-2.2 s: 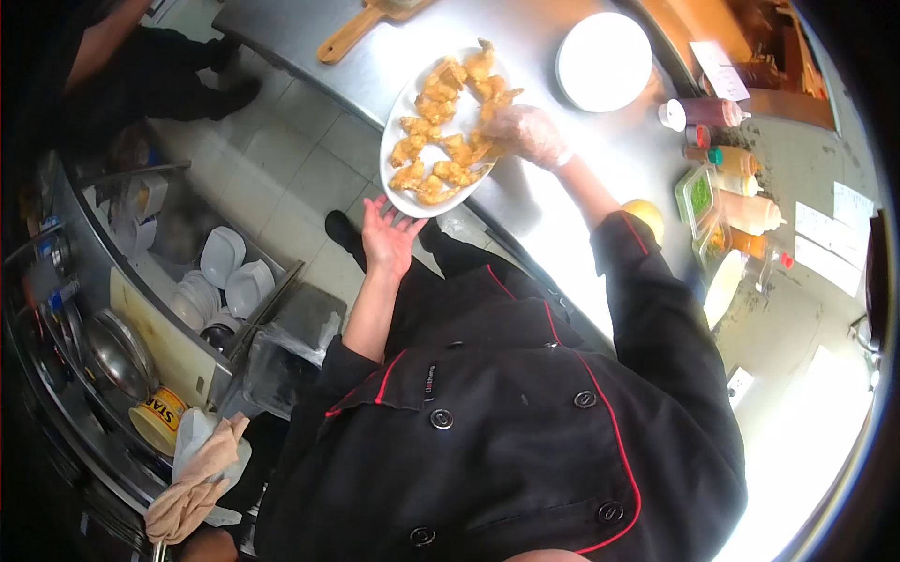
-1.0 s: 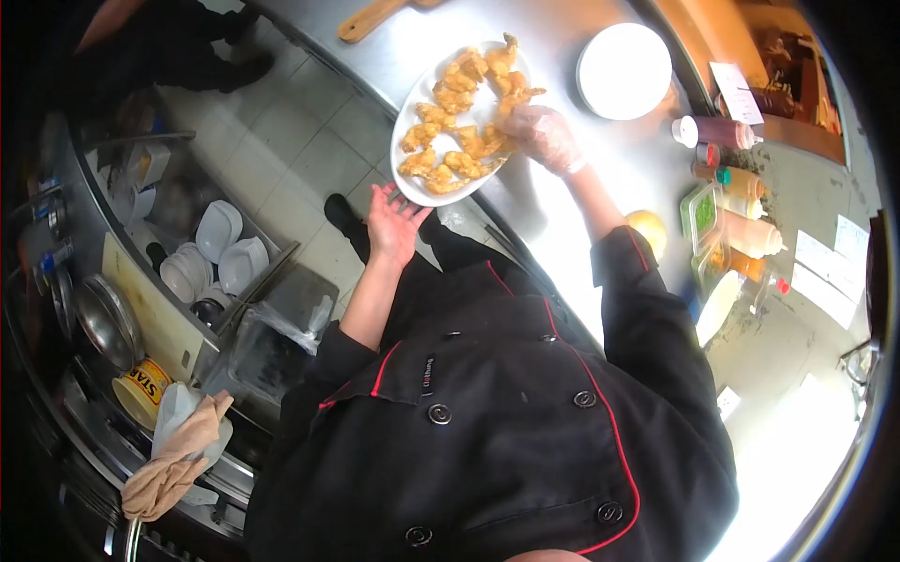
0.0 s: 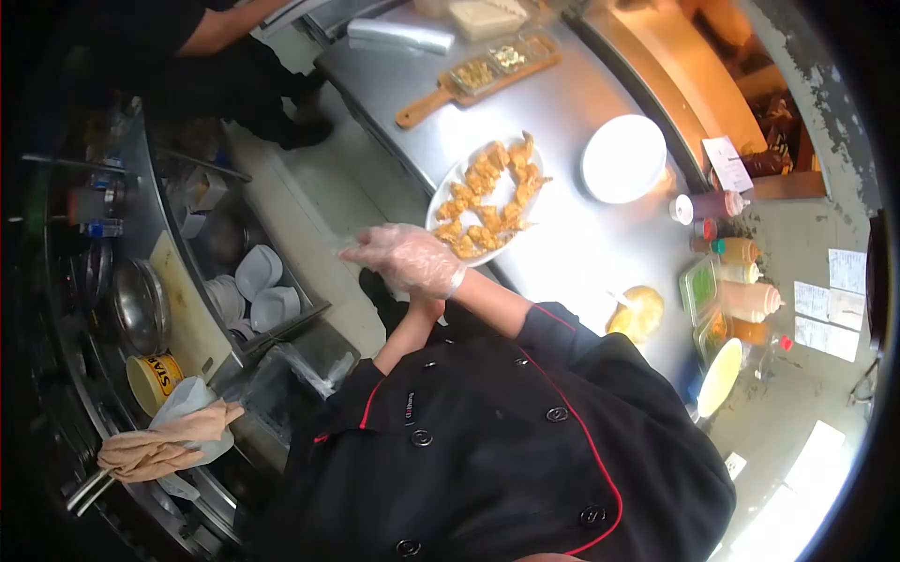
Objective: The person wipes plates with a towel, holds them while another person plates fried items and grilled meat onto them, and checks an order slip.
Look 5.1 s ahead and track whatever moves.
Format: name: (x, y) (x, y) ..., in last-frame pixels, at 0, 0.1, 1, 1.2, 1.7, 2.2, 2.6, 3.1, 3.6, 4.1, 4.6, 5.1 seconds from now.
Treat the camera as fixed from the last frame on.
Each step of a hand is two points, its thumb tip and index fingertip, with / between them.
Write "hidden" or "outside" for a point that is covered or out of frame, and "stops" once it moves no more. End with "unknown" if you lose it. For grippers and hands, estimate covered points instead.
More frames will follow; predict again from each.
white oval plate of fried food: (485, 202) (485, 202) (500, 200) (504, 193) (516, 179) stops
peach towel: (163, 445) (163, 445) (163, 445) (163, 445) (163, 445) (163, 445) (156, 441) (166, 446) (174, 465) (154, 447) (155, 439) (148, 460)
left hand: (424, 254)/(428, 237) (422, 249)/(426, 238) (432, 222)/(447, 216) (442, 220)/(458, 215) (370, 305)/(368, 306) (313, 409)/(310, 412) (131, 448)/(146, 503) (137, 466)/(135, 476) (149, 474)/(159, 481) (175, 475)/(178, 492) (117, 428)/(130, 491) (138, 437)/(129, 479)
right hand: (383, 261)/(352, 247) (421, 226)/(403, 209) (504, 194)/(504, 193) (518, 184)/(509, 181) (456, 204)/(435, 204) (383, 244)/(370, 250) (364, 246)/(342, 254) (395, 233)/(376, 235) (394, 252)/(377, 253) (401, 254)/(383, 256) (420, 221)/(401, 211) (406, 222)/(385, 212)

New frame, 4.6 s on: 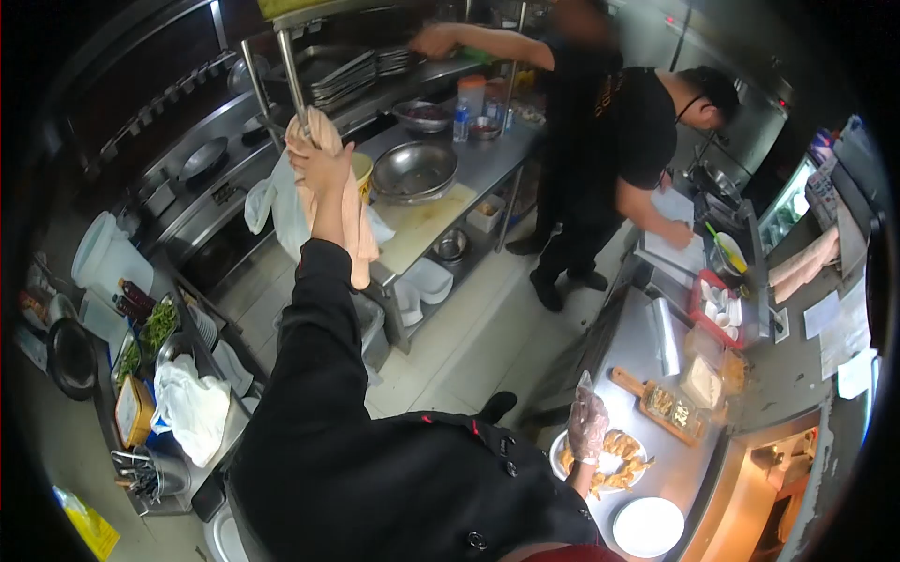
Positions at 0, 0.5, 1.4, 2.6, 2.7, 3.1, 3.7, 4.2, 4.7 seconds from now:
peach towel: (337, 190) (308, 172) (325, 190) (323, 193) (322, 192) (323, 192) (330, 187) (337, 186) (338, 187)
left hand: (350, 146)/(287, 141) (328, 166)/(292, 142) (313, 160)/(294, 140) (298, 187)/(296, 186) (299, 190)/(296, 190) (297, 205)/(296, 210) (330, 199)/(318, 208) (325, 205)/(316, 208) (322, 207)/(309, 211)
right hand: (582, 406)/(585, 392) (576, 398)/(579, 382) (552, 394)/(554, 374) (584, 388)/(590, 373) (584, 381)/(589, 366) (587, 378)/(591, 364) (579, 387)/(583, 370) (580, 390)/(583, 374) (573, 391)/(575, 375)

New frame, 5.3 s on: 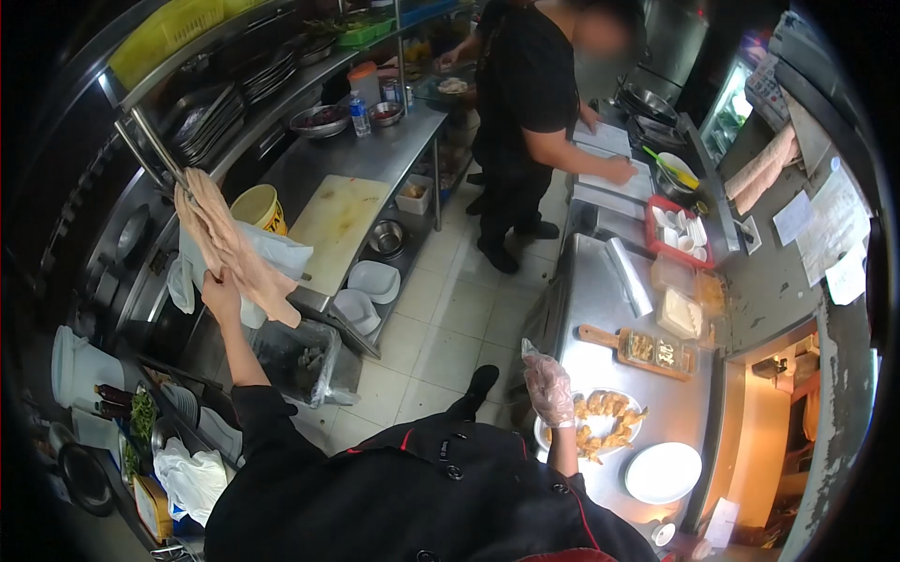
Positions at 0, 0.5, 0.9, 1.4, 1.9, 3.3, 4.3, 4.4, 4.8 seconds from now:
left hand: (225, 266)/(220, 278) (222, 269)/(208, 269) (218, 276)/(205, 278) (214, 273)/(198, 275) (194, 271)/(205, 264) (231, 273)/(274, 244) (215, 299)/(211, 302) (212, 314)/(209, 315) (204, 331)/(200, 327)
right hand: (533, 372)/(531, 360) (531, 373)/(530, 361) (542, 370)/(539, 358) (535, 377)/(533, 360) (535, 374)/(534, 360) (540, 370)/(539, 355) (527, 404)/(524, 389) (529, 403)/(528, 386) (520, 402)/(518, 384)

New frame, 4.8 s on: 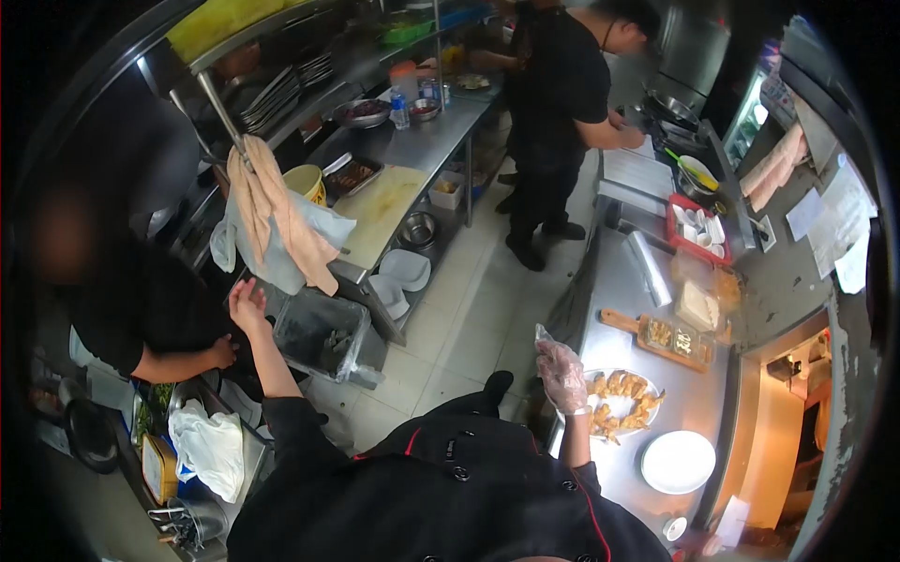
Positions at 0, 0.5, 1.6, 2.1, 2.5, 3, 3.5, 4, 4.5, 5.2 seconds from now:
left hand: (246, 284)/(242, 281) (316, 309)/(314, 305) (371, 382)/(372, 378) (366, 399)/(370, 398) (362, 384)/(363, 389) (351, 368)/(352, 362) (348, 375)/(350, 365) (400, 341)/(404, 342) (444, 319)/(448, 320) (412, 373)/(416, 375)
right hand: (545, 363)/(544, 344) (535, 367)/(541, 357) (558, 362)/(556, 363) (525, 332)/(525, 332) (490, 337)/(494, 332) (487, 364)/(496, 353) (512, 397)/(515, 403) (509, 361)/(509, 363) (702, 387)/(710, 384) (684, 492)/(691, 495)

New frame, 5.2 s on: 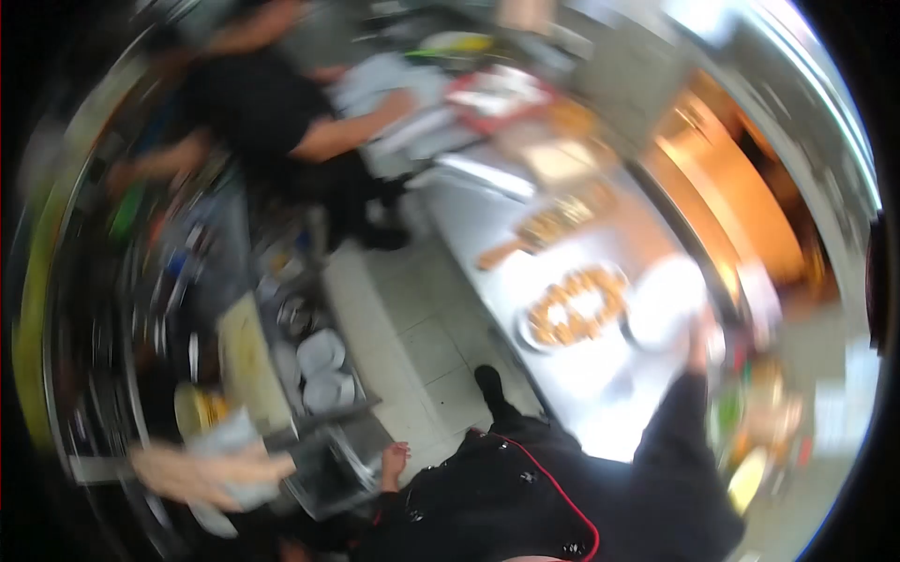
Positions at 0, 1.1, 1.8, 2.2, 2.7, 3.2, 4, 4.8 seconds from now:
white paper order slip: (757, 292) (783, 292) (633, 243) (457, 303) (349, 339) (310, 387) (743, 62) (734, 37)
left hand: (401, 443)/(405, 441) (412, 424)/(413, 425) (423, 460)/(426, 461) (434, 488)/(439, 488) (332, 453)/(325, 437) (291, 400)/(263, 379) (398, 458)/(393, 451) (392, 460)/(392, 455)
right hand: (694, 310)/(703, 305) (786, 272)/(785, 268) (672, 306)/(660, 287) (546, 347)/(537, 327) (447, 367)/(429, 338) (369, 376)/(373, 367) (771, 65)/(768, 72) (764, 42)/(762, 56)

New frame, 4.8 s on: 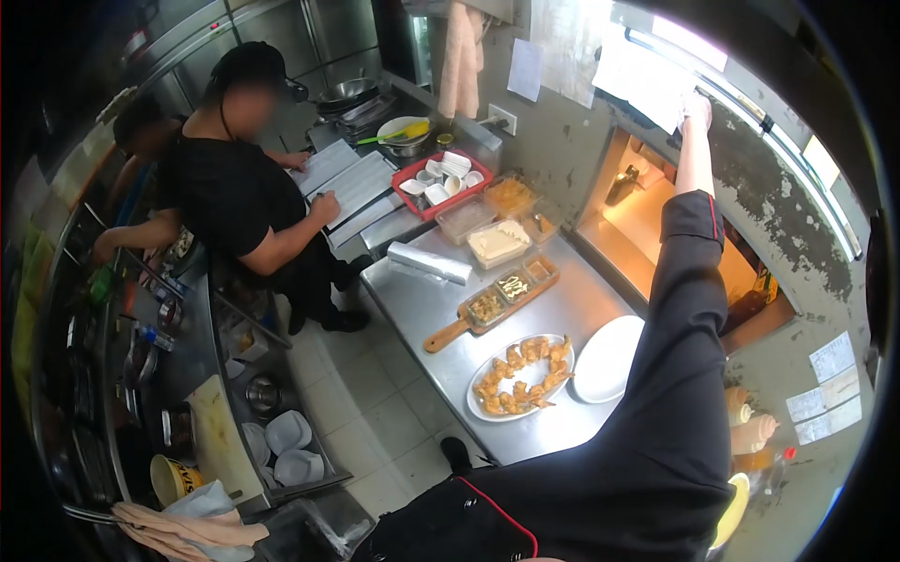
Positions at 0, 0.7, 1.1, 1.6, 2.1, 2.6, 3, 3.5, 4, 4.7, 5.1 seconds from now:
peach towel: (183, 534) (183, 534) (183, 534) (183, 534) (183, 534) (183, 534) (183, 534) (183, 534) (168, 544) (164, 552) outside
empty white oval plate: (610, 358) (610, 358) (610, 358) (610, 358) (610, 358) (640, 359) (465, 373) outside outside outside outside
left hand: (365, 528)/(365, 524) (376, 533)/(376, 528) (393, 538)/(392, 533) (405, 561)/(407, 560) (413, 552)/(413, 549) (405, 545)/(405, 541) (442, 527)/(422, 490) outside outside outside outside
right hand: (685, 83)/(685, 97) (646, 126)/(660, 134) (419, 488)/(406, 474) (528, 380)/(525, 365) (498, 400)/(494, 384) (524, 399)/(522, 383) (506, 423)/(496, 404) (284, 544)/(281, 547) outside/(207, 555) outside outside

